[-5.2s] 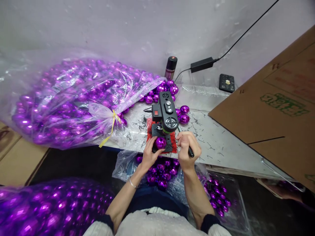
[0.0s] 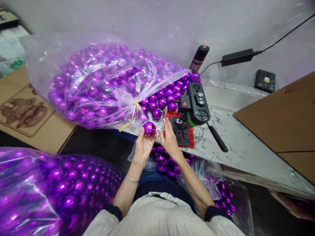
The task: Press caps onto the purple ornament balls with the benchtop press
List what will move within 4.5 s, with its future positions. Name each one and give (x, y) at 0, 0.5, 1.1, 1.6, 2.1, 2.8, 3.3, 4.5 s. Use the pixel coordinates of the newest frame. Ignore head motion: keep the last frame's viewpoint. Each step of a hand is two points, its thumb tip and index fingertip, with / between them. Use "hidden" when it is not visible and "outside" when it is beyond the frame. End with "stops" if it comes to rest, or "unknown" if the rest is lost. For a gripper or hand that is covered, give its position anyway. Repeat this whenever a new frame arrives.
black press lever handle: (218, 138) (218, 138) (218, 138) (218, 138) (206, 145) (207, 145) (214, 144) (218, 143)
purple ornament ball: (149, 129) (175, 130) (181, 131) (181, 132) (182, 132) (181, 131) hidden hidden
purple ornament ball: (157, 114) (157, 114) (157, 114) (157, 114) (157, 114) (157, 114) (157, 114) (178, 130)
left hand: (145, 126)/(149, 127) (178, 133)/(171, 124) (188, 138)/(181, 127) (186, 138)/(180, 127) (186, 138)/(180, 127) (185, 138)/(181, 127) (176, 146)/(165, 124) (181, 136)/(176, 125)
right hand: (158, 131)/(162, 118) (175, 173)/(172, 163) (190, 165)/(187, 156) (201, 149)/(221, 138) (204, 143)/(195, 143) (207, 141)/(197, 144) (211, 136)/(200, 142) (214, 135)/(202, 141)

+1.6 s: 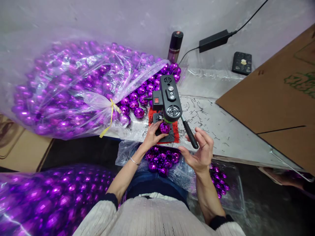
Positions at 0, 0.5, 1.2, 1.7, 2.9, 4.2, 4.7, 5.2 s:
black press lever handle: (190, 134) (184, 141) (185, 141) (188, 141) (190, 140) (184, 142) (182, 141) (190, 140)
purple ornament ball: (139, 113) (139, 113) (139, 113) (139, 113) (162, 127) (165, 128) (164, 128) (166, 144)
left hand: (170, 135)/(164, 123) (169, 135)/(164, 123) (169, 134)/(165, 123) (160, 144)/(147, 122) (166, 132)/(160, 122) (169, 134)/(163, 123) (169, 134)/(163, 123) (168, 159)/(160, 136)
right hand: (180, 146)/(195, 133) (182, 139)/(175, 140) (184, 137)/(177, 141) (185, 132)/(178, 139) (186, 131)/(178, 138) (181, 139)/(175, 141) (180, 140)/(173, 141) (186, 131)/(179, 139)

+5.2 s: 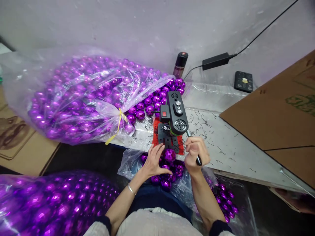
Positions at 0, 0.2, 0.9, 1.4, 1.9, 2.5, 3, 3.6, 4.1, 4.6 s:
black press lever handle: (196, 154) (194, 155) (193, 154) (199, 152) (199, 151) (198, 153) (189, 155) (188, 154) (195, 155) (194, 155)
purple ornament ball: (140, 115) (140, 115) (142, 114) (157, 132) (164, 135) (169, 138) (169, 137) (170, 138) (168, 155) (178, 188)
left hand: (171, 172)/(164, 146) (152, 132)/(146, 122) (146, 117)/(140, 108) (155, 130)/(155, 133) (167, 137)/(161, 131) (173, 144)/(167, 133) (173, 144)/(167, 134) (173, 144)/(167, 134) (170, 163)/(162, 141) (155, 106)/(153, 111)
right hand: (192, 144)/(185, 152) (190, 145)/(183, 153) (189, 145)/(183, 152) (193, 139)/(186, 150) (192, 139)/(186, 149) (191, 141)/(185, 149) (187, 151)/(180, 153) (185, 152)/(178, 153) (191, 145)/(184, 152) (190, 146)/(183, 153)

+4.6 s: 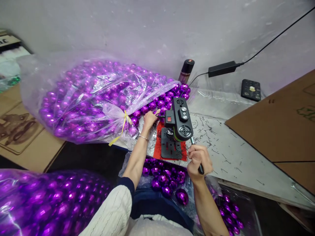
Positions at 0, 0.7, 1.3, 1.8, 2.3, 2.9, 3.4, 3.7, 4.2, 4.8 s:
purple ornament ball: (153, 115) (170, 138) (175, 143) (174, 143) (174, 145) (184, 199) hidden hidden hidden hidden
purple ornament ball: hidden (161, 122) (161, 122) (161, 122) (161, 122) (163, 122) (162, 143) (170, 143) (173, 144) (172, 144)
left hand: (160, 110)/(157, 115) (169, 141)/(165, 134) (175, 149)/(170, 137) (175, 149)/(170, 138) (175, 151)/(171, 139) (166, 124)/(164, 120) (167, 146)/(161, 135) (174, 149)/(169, 137) (175, 150)/(172, 138) (176, 152)/(172, 138)
right hand: (195, 153)/(187, 159) (194, 152)/(187, 157) (193, 155)/(185, 158) (191, 159)/(183, 159) (195, 152)/(187, 158) (194, 153)/(187, 159) (198, 150)/(189, 159) (196, 151)/(188, 158) (195, 152)/(187, 158) (194, 158)/(184, 160)

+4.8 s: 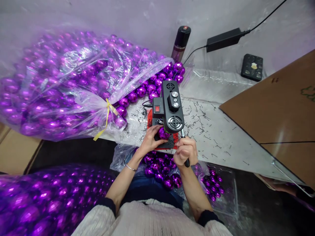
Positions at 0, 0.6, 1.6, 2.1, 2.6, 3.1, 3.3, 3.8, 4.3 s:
purple ornament ball: hidden hidden (148, 101) (146, 127) (152, 134) (161, 133) (163, 132) stops
left hand: (168, 141)/(163, 127) (168, 143)/(164, 128) (150, 96)/(151, 98) (145, 125)/(146, 122) (156, 135)/(151, 125) (165, 137)/(161, 126) (167, 138)/(162, 126) stops

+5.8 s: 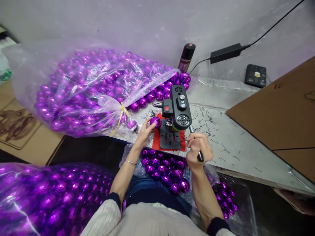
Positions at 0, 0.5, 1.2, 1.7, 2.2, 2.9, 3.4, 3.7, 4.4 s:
black press lever handle: (198, 150) (199, 151) (193, 152) (189, 150) (197, 152) (196, 151) (203, 148) (201, 149) (195, 152)
purple ornament ball: (155, 123) (170, 134) (172, 136) (172, 135) (175, 158) hidden hidden hidden hidden
purple ornament ball: hidden hidden hidden hidden hidden (135, 106) (158, 130) (166, 133) (172, 135)
left hand: (156, 122)/(155, 119) (173, 140)/(168, 128) (175, 143)/(170, 130) (175, 142)/(171, 130) (171, 164)/(165, 143) (136, 110)/(136, 102) (158, 128)/(158, 127) (169, 136)/(164, 129) (175, 140)/(170, 129)
right hand: (193, 140)/(186, 148) (193, 140)/(186, 147) (191, 147)/(183, 150) (190, 148)/(181, 150) (194, 141)/(186, 149) (192, 142)/(185, 149) (197, 135)/(190, 146) (196, 136)/(188, 147) (191, 143)/(184, 148)

